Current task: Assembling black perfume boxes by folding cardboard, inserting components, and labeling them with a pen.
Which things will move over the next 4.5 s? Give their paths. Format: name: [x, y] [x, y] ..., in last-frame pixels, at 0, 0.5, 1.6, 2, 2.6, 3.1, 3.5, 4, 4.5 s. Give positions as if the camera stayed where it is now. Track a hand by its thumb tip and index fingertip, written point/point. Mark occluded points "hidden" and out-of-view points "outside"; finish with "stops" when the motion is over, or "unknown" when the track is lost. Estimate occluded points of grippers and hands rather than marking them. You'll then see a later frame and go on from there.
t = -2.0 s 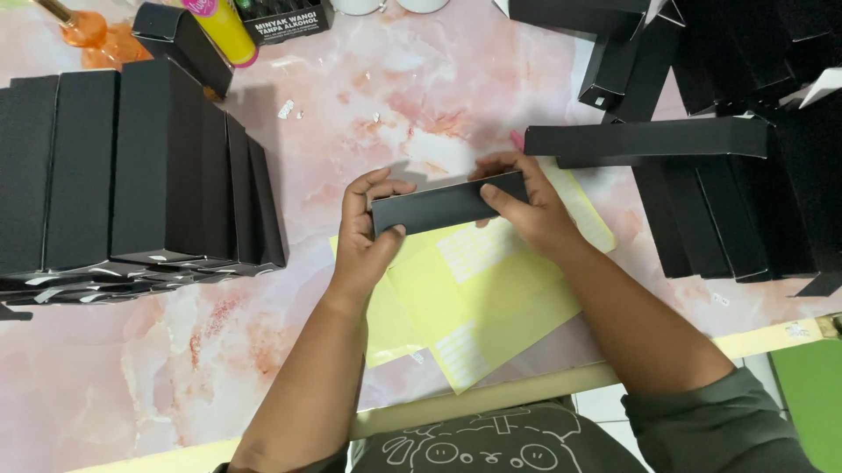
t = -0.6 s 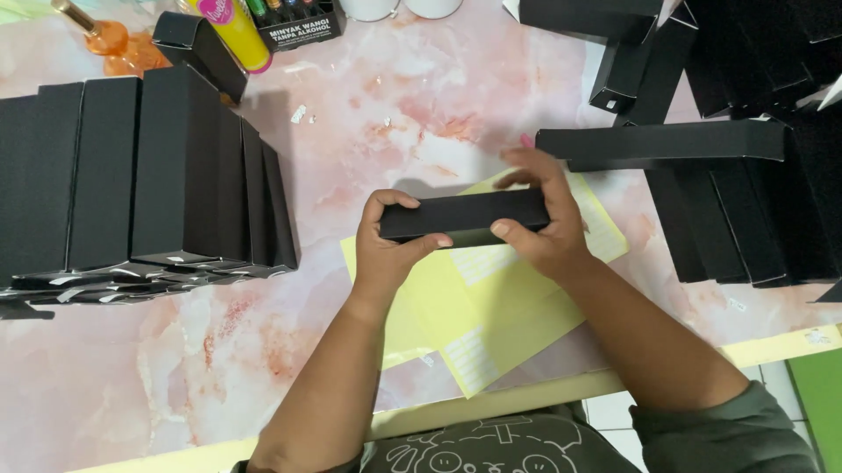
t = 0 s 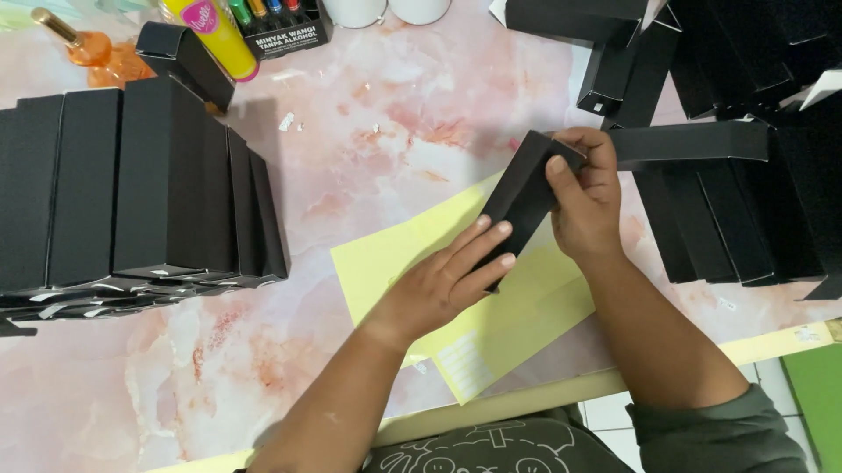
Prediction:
black perfume box: [526, 204] [420, 218] [366, 187] [375, 182] [393, 182] [393, 181] [398, 185] [424, 202] [424, 201]
pink pen: [514, 145] [514, 145] [520, 223] [510, 238] [574, 173] [661, 112] [591, 132] [530, 190] [534, 185]
long black box with open flap: [651, 143] [651, 143] [651, 143] [651, 143] [628, 144] [710, 129] stops
left hand: [498, 281]/[513, 255] [432, 246]/[395, 200] [401, 224]/[345, 185] [407, 224]/[355, 182] [418, 224]/[373, 179] [414, 224]/[371, 177] [418, 231]/[377, 184] [428, 243]/[404, 193] [427, 244]/[404, 195]
right hand: [559, 159]/[568, 141] [536, 194]/[546, 169] [502, 203]/[490, 189] [489, 227]/[478, 219] [580, 163]/[570, 157] [683, 124]/[668, 104] [538, 140]/[522, 152] [469, 190]/[488, 190] [471, 189]/[489, 199]

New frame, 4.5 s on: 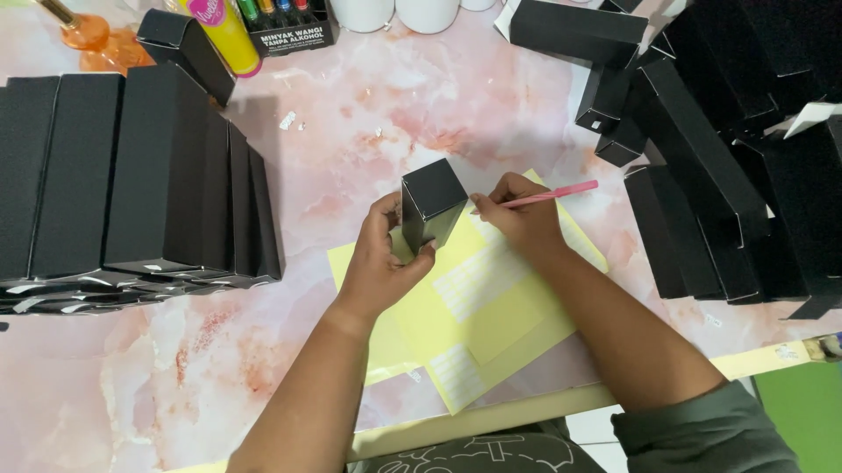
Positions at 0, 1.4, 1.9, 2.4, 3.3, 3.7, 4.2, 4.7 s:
pink pen: [537, 197] [538, 198] [537, 197] [544, 190] [530, 183] stops

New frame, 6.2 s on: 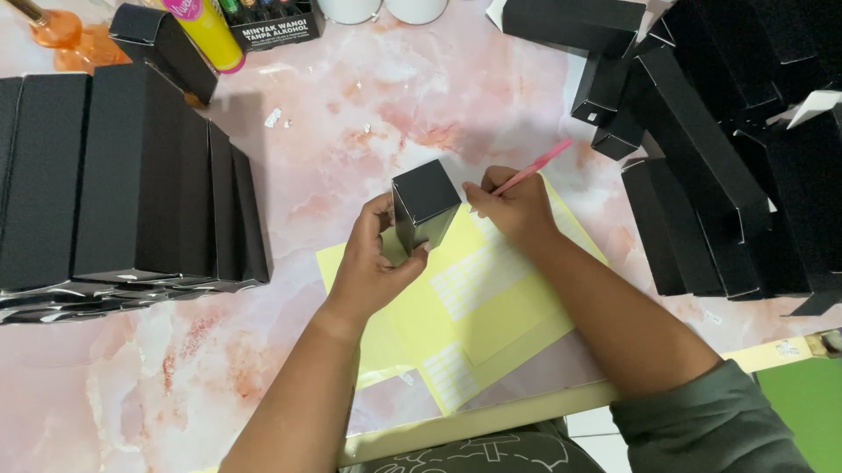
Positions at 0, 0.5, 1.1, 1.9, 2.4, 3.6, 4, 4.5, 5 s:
black perfume box: [425, 206] [424, 207] [426, 209] [425, 209] [427, 209] [423, 205] [412, 189] [405, 180] [409, 181]
pink pen: [521, 176] [519, 175] [525, 174] [531, 174] [531, 170] [549, 151] [537, 156] [525, 182] [525, 182]
left hand: [424, 249]/[406, 199] [426, 250]/[408, 200] [426, 252]/[407, 203] [425, 252]/[406, 201] [428, 254]/[408, 202] [424, 251]/[405, 202] [416, 244]/[400, 196] [409, 234]/[395, 191] [414, 236]/[397, 192]
right hand: [464, 189]/[485, 208] [465, 189]/[486, 207] [467, 186]/[490, 207] [473, 183]/[492, 204] [473, 186]/[491, 202] [484, 167]/[496, 189] [537, 171]/[550, 159] [502, 201]/[494, 180] [479, 207]/[471, 187]

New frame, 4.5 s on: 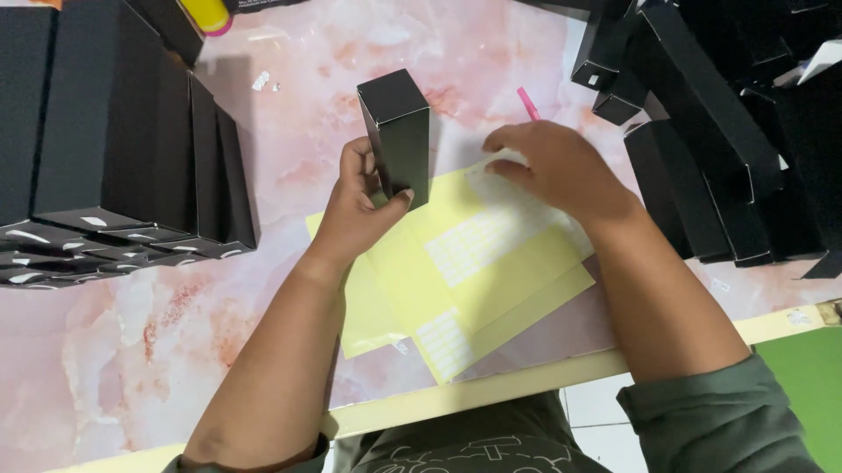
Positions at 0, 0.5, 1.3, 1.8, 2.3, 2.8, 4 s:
black perfume box: [397, 139] [400, 138] [414, 145] [415, 147] [416, 147] [406, 143] [406, 143]
left hand: [401, 198]/[386, 151] [406, 197]/[388, 150] [410, 202]/[393, 153] [408, 201]/[392, 154] [410, 209]/[392, 149] [409, 236]/[394, 217] [446, 240]/[437, 211]
right hand: [499, 164]/[490, 144] [475, 173]/[467, 153] [473, 167]/[471, 158] [476, 169]/[468, 157] [471, 180]/[470, 170] [505, 126]/[514, 120] [465, 234]/[456, 225]

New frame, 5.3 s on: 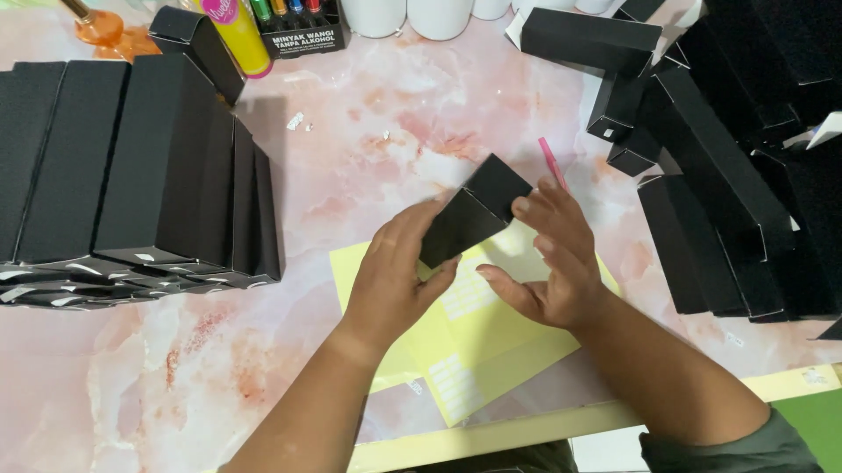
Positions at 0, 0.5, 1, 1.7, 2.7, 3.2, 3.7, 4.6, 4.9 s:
black perfume box: [474, 213] [503, 241] [389, 196] [382, 202] [484, 227] [517, 285] [494, 274] [515, 217] [515, 201]
left hand: [459, 258]/[444, 199] [486, 290]/[471, 219] [407, 220]/[399, 215] [433, 242]/[395, 212] [457, 262]/[478, 247] [507, 297]/[518, 267] [493, 281]/[467, 216] [493, 305]/[493, 226] [483, 274]/[473, 215]
right hand: [482, 262]/[535, 241] [536, 201]/[609, 161] [464, 268]/[470, 270] [470, 254]/[477, 256] [563, 206]/[566, 130] [554, 207]/[560, 186] [524, 189]/[515, 174] [559, 152]/[550, 143] [566, 146]/[561, 149]

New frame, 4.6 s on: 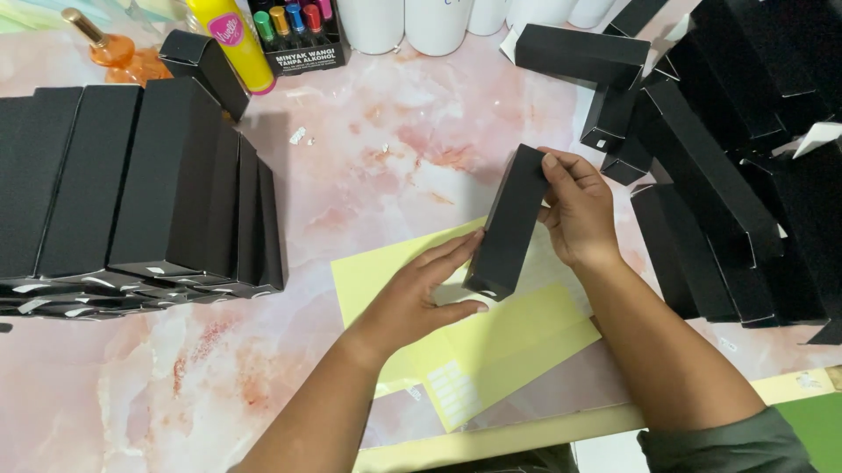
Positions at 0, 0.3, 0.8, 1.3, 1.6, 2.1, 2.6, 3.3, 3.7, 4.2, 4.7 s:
black perfume box: [508, 223] [506, 209] [505, 202] [511, 196] [502, 189] [487, 169] [451, 157] [270, 221] [245, 229] [203, 241] [194, 242]
left hand: [486, 309]/[485, 233] [477, 279]/[466, 222] [466, 275]/[457, 221] [458, 262]/[423, 201] [443, 245]/[401, 193] [431, 232]/[420, 223] [451, 301]/[385, 214] [364, 306]/[304, 282] [331, 301]/[273, 292] [289, 302]/[222, 306] [288, 310]/[220, 312]
right hand: [548, 160]/[540, 152] [555, 155]/[550, 158] [560, 153]/[558, 152] [561, 149]/[561, 146] [550, 152]/[553, 147] [544, 154]/[556, 151] [524, 140]/[535, 130] [301, 165]/[291, 152] [275, 171]/[265, 156] [237, 182]/[230, 166] [234, 177]/[237, 143]

